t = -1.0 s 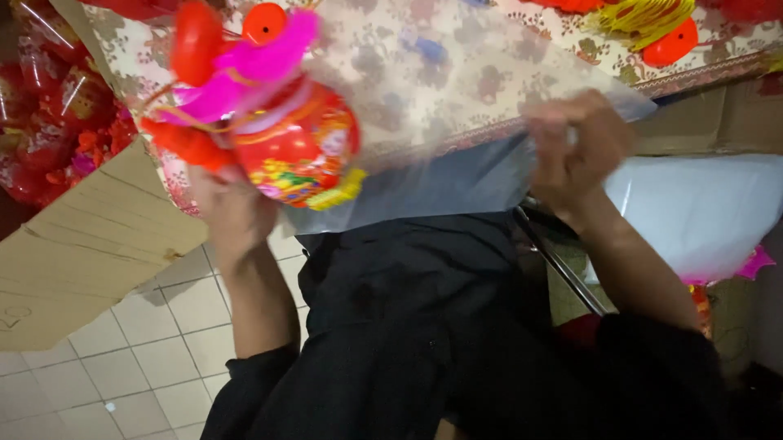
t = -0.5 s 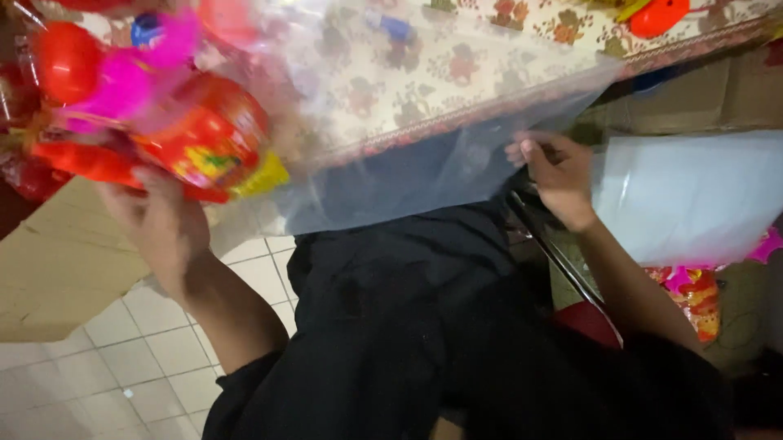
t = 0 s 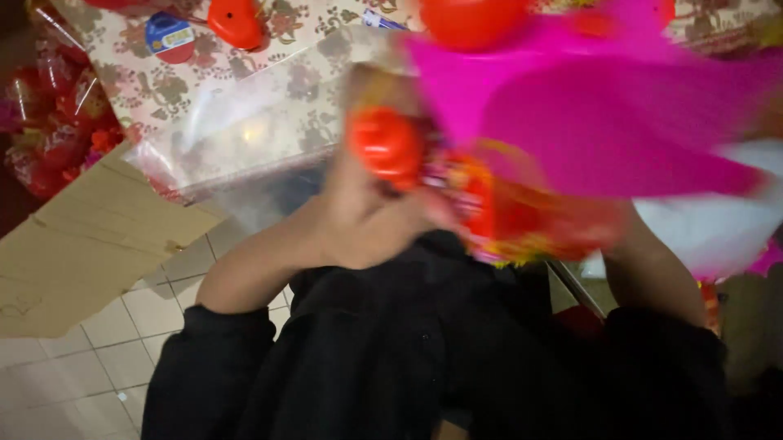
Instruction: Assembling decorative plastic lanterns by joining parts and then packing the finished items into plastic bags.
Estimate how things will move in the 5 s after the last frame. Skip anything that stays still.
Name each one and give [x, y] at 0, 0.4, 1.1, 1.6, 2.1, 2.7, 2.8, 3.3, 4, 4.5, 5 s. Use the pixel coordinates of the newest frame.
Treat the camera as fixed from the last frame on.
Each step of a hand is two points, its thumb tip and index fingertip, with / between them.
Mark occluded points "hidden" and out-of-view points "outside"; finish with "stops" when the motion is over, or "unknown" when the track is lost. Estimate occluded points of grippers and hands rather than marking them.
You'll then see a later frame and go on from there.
red toy lantern with pink roof and yellow tassel: [532, 153] [465, 115] [490, 80] [465, 97] [456, 182] [437, 188] [437, 189] [385, 185] [412, 170] [454, 182] [489, 173]
clear plastic bag: [294, 159] [279, 181] [321, 184] [339, 180] [346, 177] [345, 164] [353, 158] [347, 175] [410, 151] [410, 153] [474, 156]
left hand: [436, 201]/[417, 153] [408, 179]/[362, 123] [443, 130]/[394, 71] [422, 162]/[381, 85] [404, 224]/[403, 147] [424, 248]/[420, 177] [430, 245]/[413, 182] [430, 172]/[371, 126] [445, 196]/[326, 170] [419, 133]/[430, 123] [413, 138]/[442, 36]
right hand: [490, 152]/[492, 153] [437, 146]/[430, 134] [464, 113]/[419, 94] [528, 48]/[486, 50] [477, 82]/[477, 65] [463, 66]/[487, 74] [444, 63]/[474, 78] [409, 83]/[433, 94] [491, 23]/[519, 52] [501, 30]/[527, 61] [554, 53]/[602, 98]

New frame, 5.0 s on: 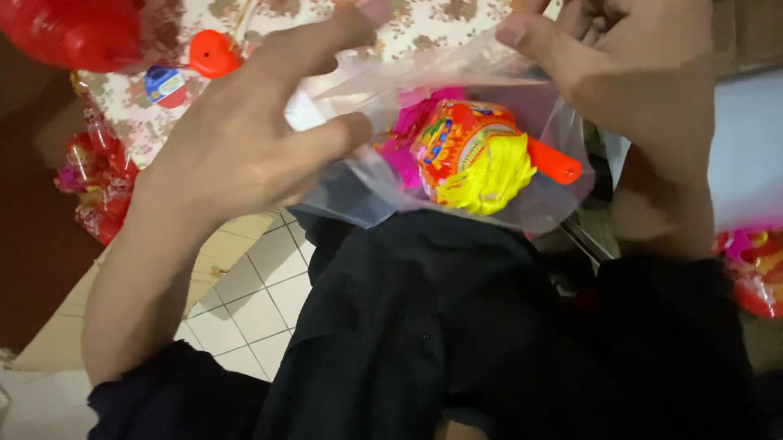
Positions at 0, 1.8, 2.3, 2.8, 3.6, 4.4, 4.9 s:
red toy lantern with pink roof and yellow tassel: [459, 149] [496, 95] [470, 129] [443, 166] [469, 133] [487, 177] [490, 210]
clear plastic bag: [440, 134] [474, 70] [449, 79] [420, 89] [476, 57] [484, 123] [499, 155]
left hand: [363, 127]/[377, 23] [227, 42]/outside unknown
right hand: [510, 14]/[567, 49] outside unknown

